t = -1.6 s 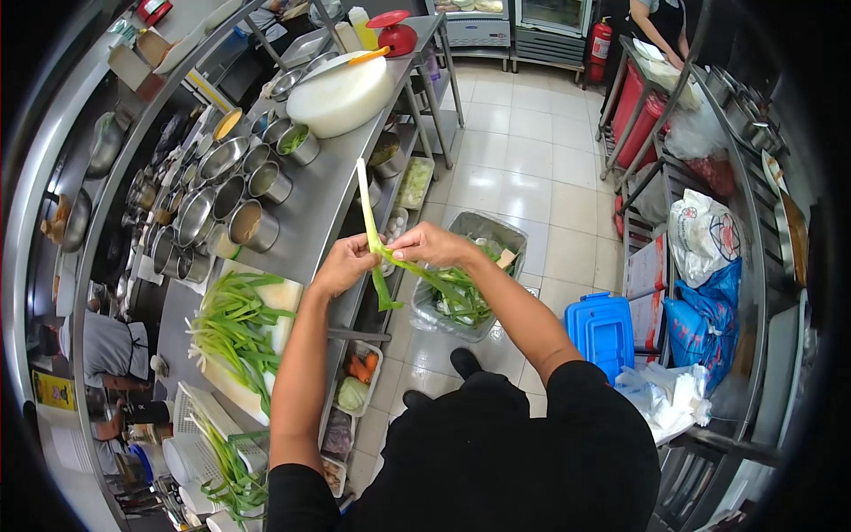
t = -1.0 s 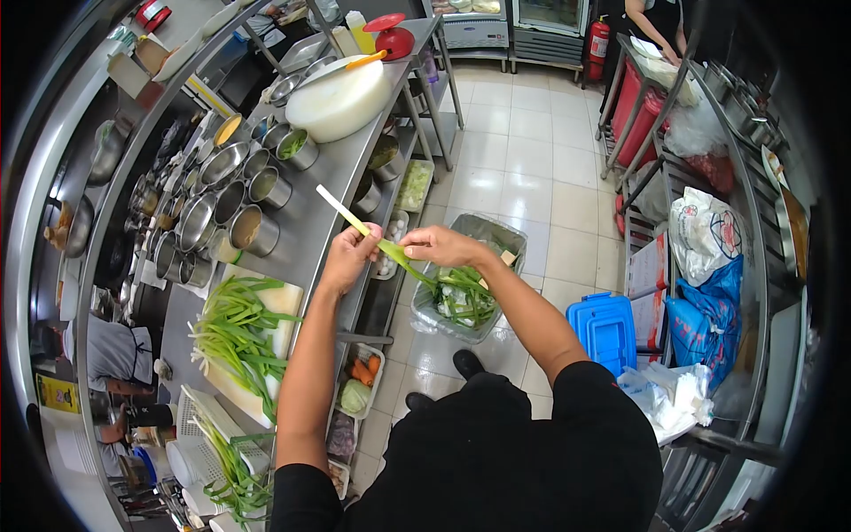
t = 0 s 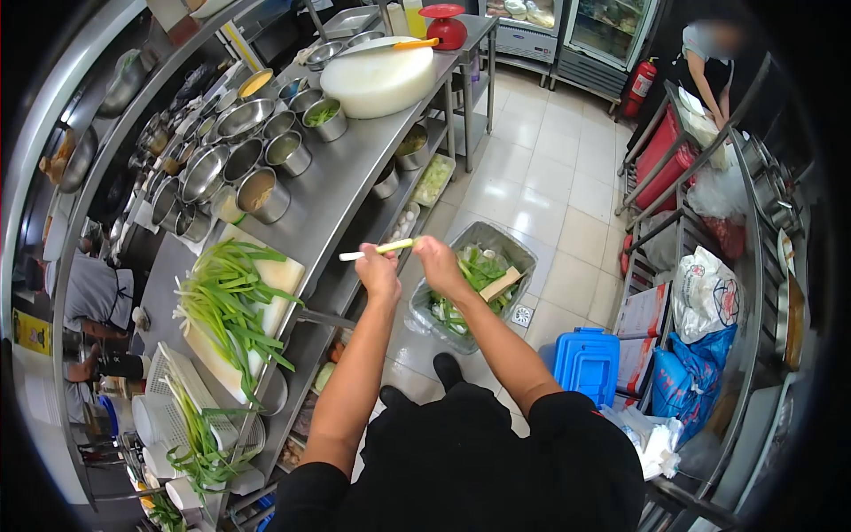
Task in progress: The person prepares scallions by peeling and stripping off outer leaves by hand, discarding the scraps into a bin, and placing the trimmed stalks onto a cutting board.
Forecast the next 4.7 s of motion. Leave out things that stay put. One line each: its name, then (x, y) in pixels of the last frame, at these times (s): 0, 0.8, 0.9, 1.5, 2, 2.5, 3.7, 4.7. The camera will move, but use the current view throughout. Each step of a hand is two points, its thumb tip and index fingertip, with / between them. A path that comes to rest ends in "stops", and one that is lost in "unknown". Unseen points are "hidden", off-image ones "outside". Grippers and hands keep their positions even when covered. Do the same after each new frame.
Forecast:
short scallion stalk: (379, 249) (251, 375) (230, 395) (212, 371) (172, 404) (213, 386) stops
long slender scallion: hidden hidden hidden hidden hidden (187, 414) (120, 471) (141, 436)
left hand: (360, 241)/(373, 245) (242, 363)/(245, 363) (224, 386)/(222, 383) (193, 374)/(198, 363) (156, 408)/(151, 402) (185, 405)/(188, 413) (100, 476)/(100, 466) (118, 441)/(121, 432)
right hand: (425, 240)/(422, 248) (499, 274)/(501, 271) (478, 278)/(479, 274) (318, 261)/(318, 258) (225, 345)/(224, 332) (212, 369)/(212, 363) (196, 413)/(192, 409) (246, 345)/(245, 350)

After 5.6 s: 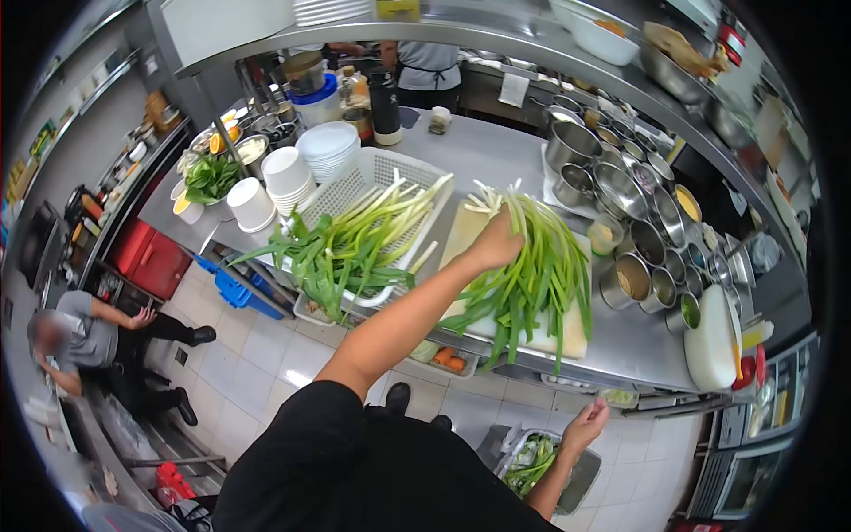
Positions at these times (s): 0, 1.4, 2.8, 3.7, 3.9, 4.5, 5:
scallion with long white stem: hidden (361, 191) (686, 422) (644, 464) (632, 462) (603, 454) (566, 447)
left hand: (515, 231)/(501, 199) (330, 313)/(327, 302) (581, 396)/(596, 375) (622, 471)/(626, 467) (615, 465)/(619, 464) (605, 463)/(600, 456) (565, 453)/(560, 447)
right hand: (588, 405)/(596, 400) (360, 174)/(361, 176) (703, 416)/(704, 400) (641, 475)/(660, 454) (635, 472)/(652, 451) (623, 477)/(626, 473) (596, 485)/(597, 482)

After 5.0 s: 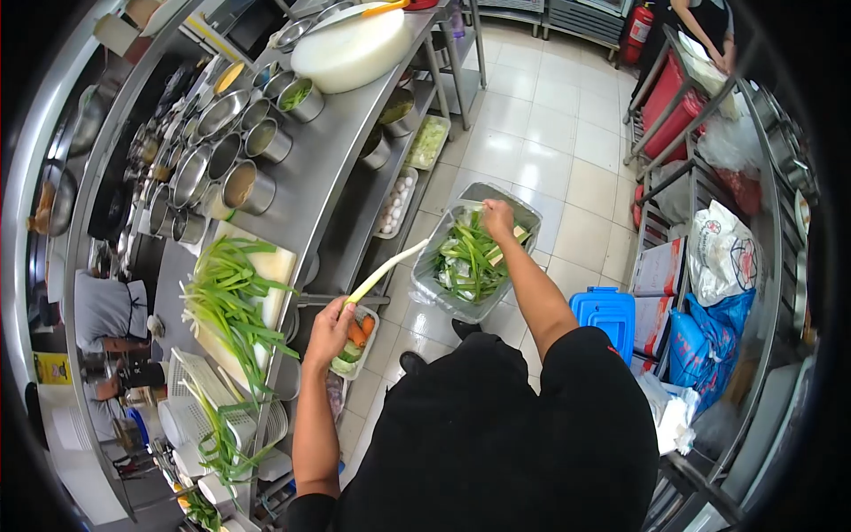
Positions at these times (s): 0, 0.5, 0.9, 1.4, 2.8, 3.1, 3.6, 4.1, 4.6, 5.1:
scallion with long white stem: (351, 301) (357, 306) (363, 318) (369, 312) (313, 275) (328, 246) (370, 234) (363, 225) (361, 242) (313, 221)
left hand: (352, 305)/(354, 305) (358, 313)/(359, 307) (367, 326)/(367, 316) (366, 324)/(366, 311) (310, 283)/(322, 268) (328, 252)/(330, 231) (368, 243)/(367, 222) (365, 206)/(365, 208) (363, 217)/(362, 232) (299, 203)/(309, 203)
right hand: (482, 206)/(480, 203) (419, 239)/(415, 232) (404, 301)/(399, 302) (419, 284)/(418, 289) (461, 239)/(463, 228) (419, 236)/(419, 233) (372, 243)/(364, 236) (374, 242)/(365, 239) (371, 254)/(374, 251) (412, 231)/(412, 229)

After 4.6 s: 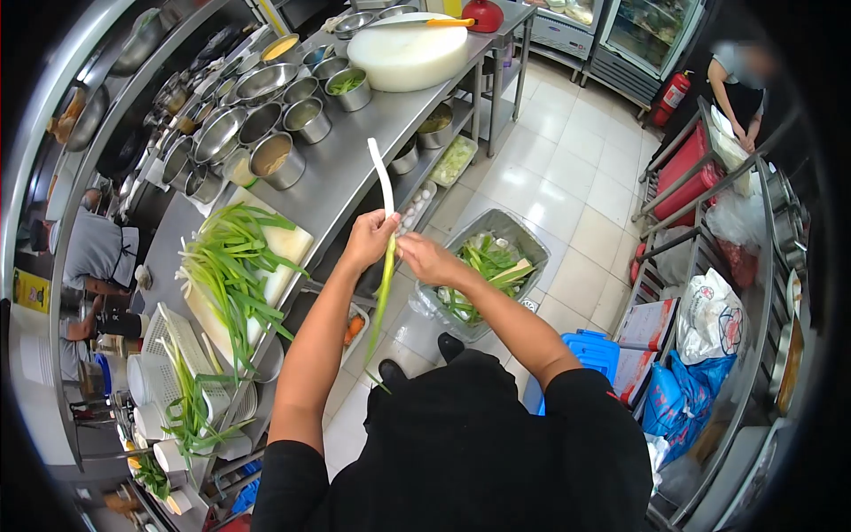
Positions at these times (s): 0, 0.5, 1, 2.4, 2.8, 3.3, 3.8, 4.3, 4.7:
scallion with long white stem: (391, 239) (350, 207) (320, 211) (279, 271) (261, 288) (187, 302) (201, 308) hidden hidden
left hand: (398, 215)/(393, 230) (342, 187)/(351, 189) (278, 180)/(286, 184) (252, 260)/(266, 261) (238, 280)/(252, 280) (175, 297)/(188, 289) (179, 290)/(177, 286) (182, 370)/(167, 366) (187, 366)/(187, 372)
right hand: (400, 253)/(402, 251) (439, 241)/(439, 239) (394, 275)/(382, 281) (341, 295)/(343, 287) (325, 302)/(326, 298) (433, 261)/(441, 235) (454, 269)/(463, 261) (435, 272)/(435, 268) (434, 294)/(436, 295)

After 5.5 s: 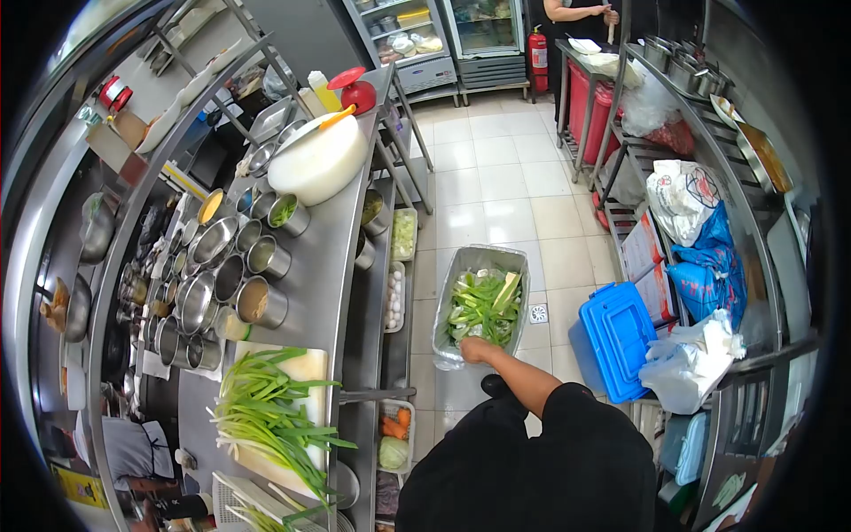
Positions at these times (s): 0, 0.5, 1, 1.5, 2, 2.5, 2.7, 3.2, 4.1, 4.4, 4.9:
scallion with long green leaves: outside outside (245, 364) (376, 284) (352, 299) (326, 319) (308, 334) (288, 384) (280, 459) (246, 479) (260, 451)
left hand: (247, 524)/(244, 531) outside (276, 363)/(252, 341) (396, 289)/(385, 275) (334, 288)/(336, 286) (284, 308)/(290, 308) (258, 329)/(265, 328) (239, 388)/(246, 387) (243, 472)/(247, 468) (206, 473)/(209, 471) (233, 440)/(235, 438)
right hand: (469, 354)/(468, 353) (456, 350)/(460, 351) (409, 308)/(397, 307) (410, 293)/(406, 292) (400, 300)/(396, 308) (400, 308)/(390, 314) (406, 316)/(405, 335) (409, 354)/(413, 363) (391, 350)/(394, 359) (445, 307)/(446, 289) (409, 333)/(407, 325)

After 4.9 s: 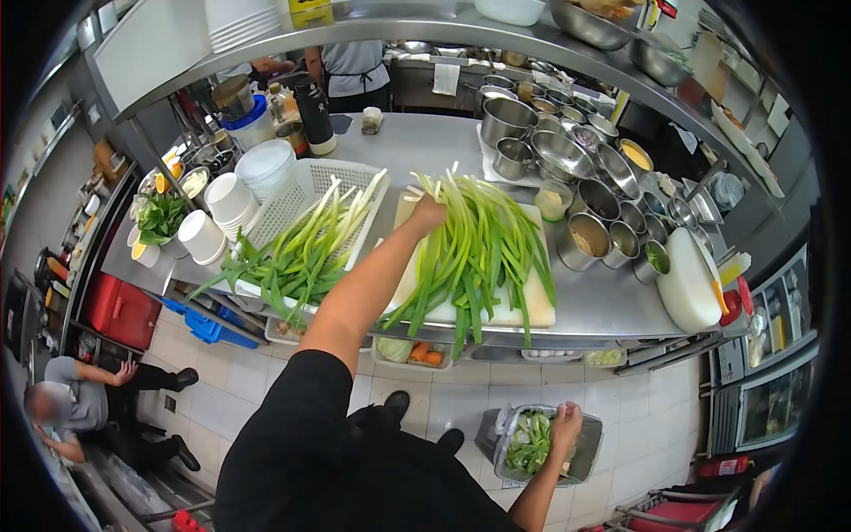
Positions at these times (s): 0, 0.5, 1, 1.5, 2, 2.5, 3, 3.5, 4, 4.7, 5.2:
scallion with broad green leaves: hidden hidden hidden (300, 236) (297, 215) (250, 201) (224, 199) (318, 246) (411, 312) (257, 437) (276, 453)
left hand: (443, 208)/(440, 207) (343, 195)/(338, 190) (341, 235)/(325, 227) (327, 240)/(323, 244) (317, 200)/(312, 208) (251, 144)/(258, 153) (206, 135)/(211, 142) (245, 128)/(262, 133) (312, 210)/(330, 224) (196, 426)/(206, 425) (240, 449)/(242, 443)
right hand: (564, 408)/(569, 404) (439, 269)/(441, 259) (339, 250)/(339, 245) (372, 259)/(370, 256) (373, 262)/(370, 260) (280, 241)/(280, 239) (279, 276)/(280, 282) (452, 360)/(441, 371) (543, 382)/(529, 389) (404, 419)/(402, 423) (494, 429)/(501, 415)

